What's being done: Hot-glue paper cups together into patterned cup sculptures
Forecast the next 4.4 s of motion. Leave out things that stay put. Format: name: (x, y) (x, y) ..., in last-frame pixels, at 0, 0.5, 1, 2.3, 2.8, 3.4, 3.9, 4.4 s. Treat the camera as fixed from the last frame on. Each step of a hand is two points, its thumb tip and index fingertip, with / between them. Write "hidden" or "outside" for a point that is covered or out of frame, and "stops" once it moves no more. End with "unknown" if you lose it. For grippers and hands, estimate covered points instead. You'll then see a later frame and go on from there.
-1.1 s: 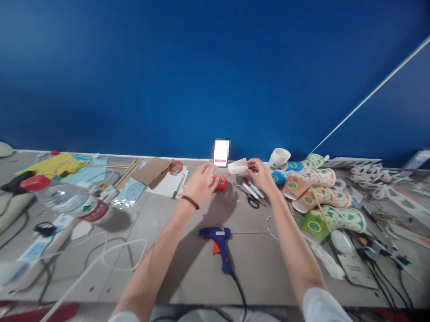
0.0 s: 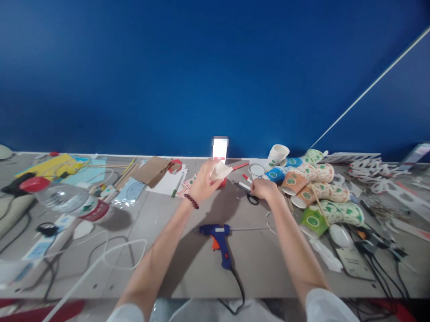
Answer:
white paper cup piece with green print: (221, 171) (218, 171) (214, 169) (217, 177) stops
black-handled scissors: (250, 197) (248, 195) (263, 183) (249, 199) (247, 202) stops
left hand: (219, 180)/(221, 162) (219, 180)/(220, 166) (217, 176)/(211, 161) (209, 177)/(216, 163) (210, 180)/(218, 165) (208, 180)/(215, 167) stops
right hand: (253, 193)/(251, 192) (254, 200)/(253, 197) (262, 188)/(265, 185) (262, 204)/(252, 206) (256, 208)/(249, 206) (254, 211)/(248, 206) (254, 213)/(248, 206) (251, 212)/(246, 205)

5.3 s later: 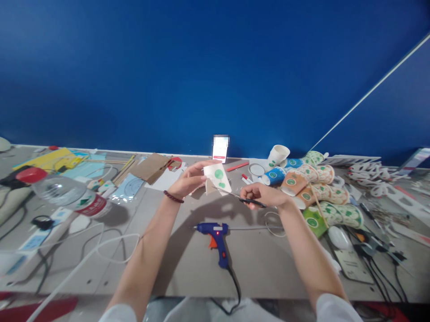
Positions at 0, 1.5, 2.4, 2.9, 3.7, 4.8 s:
white paper cup piece with green print: (217, 177) (212, 167) (212, 163) (160, 193) (150, 207) (147, 204)
left hand: (207, 178)/(215, 166) (207, 168)/(207, 154) (213, 175)/(201, 157) (165, 201)/(156, 191) (155, 215)/(145, 205) (178, 229)/(178, 213)
right hand: (246, 210)/(245, 203) (252, 202)/(251, 196) (244, 198)/(244, 196) (223, 213)/(209, 218) (229, 204)/(220, 205) (254, 181)/(252, 183)

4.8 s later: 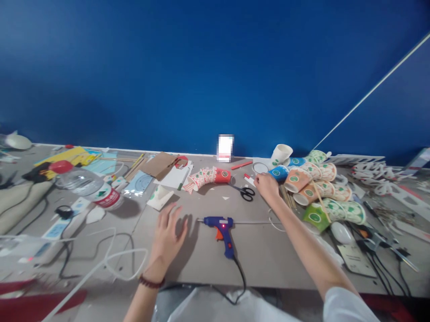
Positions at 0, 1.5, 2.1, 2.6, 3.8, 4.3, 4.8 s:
white marker with red end: (255, 181) (235, 249) (273, 213) (252, 186) (243, 190) stops
red marker cap: hidden (221, 250) (212, 251) (238, 216) hidden hidden hidden
left hand: (186, 222)/(186, 206) (217, 249)/(216, 252) (209, 252)/(211, 254) (236, 218)/(233, 219) (231, 208)/(228, 208) stops
right hand: (257, 179)/(256, 181) (230, 252)/(226, 249) (271, 218)/(261, 204) (240, 180)/(235, 183) (234, 197)/(232, 198) stops

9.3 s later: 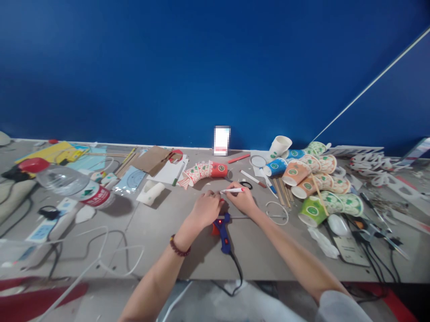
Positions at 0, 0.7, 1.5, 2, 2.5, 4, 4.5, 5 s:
white marker with red end: (234, 190) (233, 190) (232, 190) (231, 191) (234, 190) (260, 233) (261, 252) (257, 180)
red marker cap: hidden hidden hidden hidden hidden (230, 246) (262, 294) (264, 242)
left hand: (222, 200)/(220, 198) (222, 200)/(220, 197) (221, 200)/(220, 195) (221, 201)/(220, 196) (220, 200)/(219, 197) (228, 247)/(229, 258) outside/(252, 303) (196, 168)/(196, 164)
right hand: (227, 192)/(228, 193) (227, 192)/(228, 193) (225, 192)/(226, 192) (226, 193)/(226, 193) (227, 192)/(227, 193) (243, 241)/(237, 239) (253, 257)/(256, 266) (262, 183)/(256, 179)

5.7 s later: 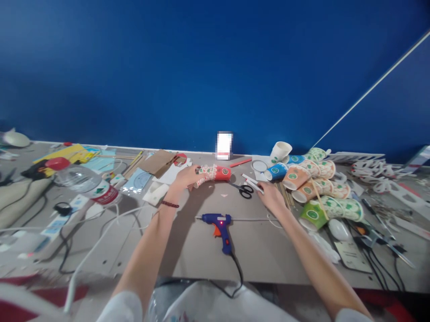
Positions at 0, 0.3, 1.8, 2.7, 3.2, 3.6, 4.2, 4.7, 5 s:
red patterned paper cup sculpture: (208, 174) (206, 166) hidden (190, 165) (207, 183) (210, 188) (213, 190) stops
blue hot glue gun: (221, 224) (221, 224) (220, 225) (239, 219) (255, 209) (250, 201) (248, 207) stops
red marker cap: (266, 207) (267, 197) stops
left hand: (206, 174)/(200, 169) (203, 170)/(195, 160) unknown
right hand: (260, 190)/(256, 186) (249, 208)/(250, 213) (222, 232)/(227, 237) (233, 229)/(234, 229) (243, 217)/(243, 226) (238, 210)/(238, 203) (237, 211)/(234, 213) (237, 212)/(236, 220) (237, 212)/(238, 222)

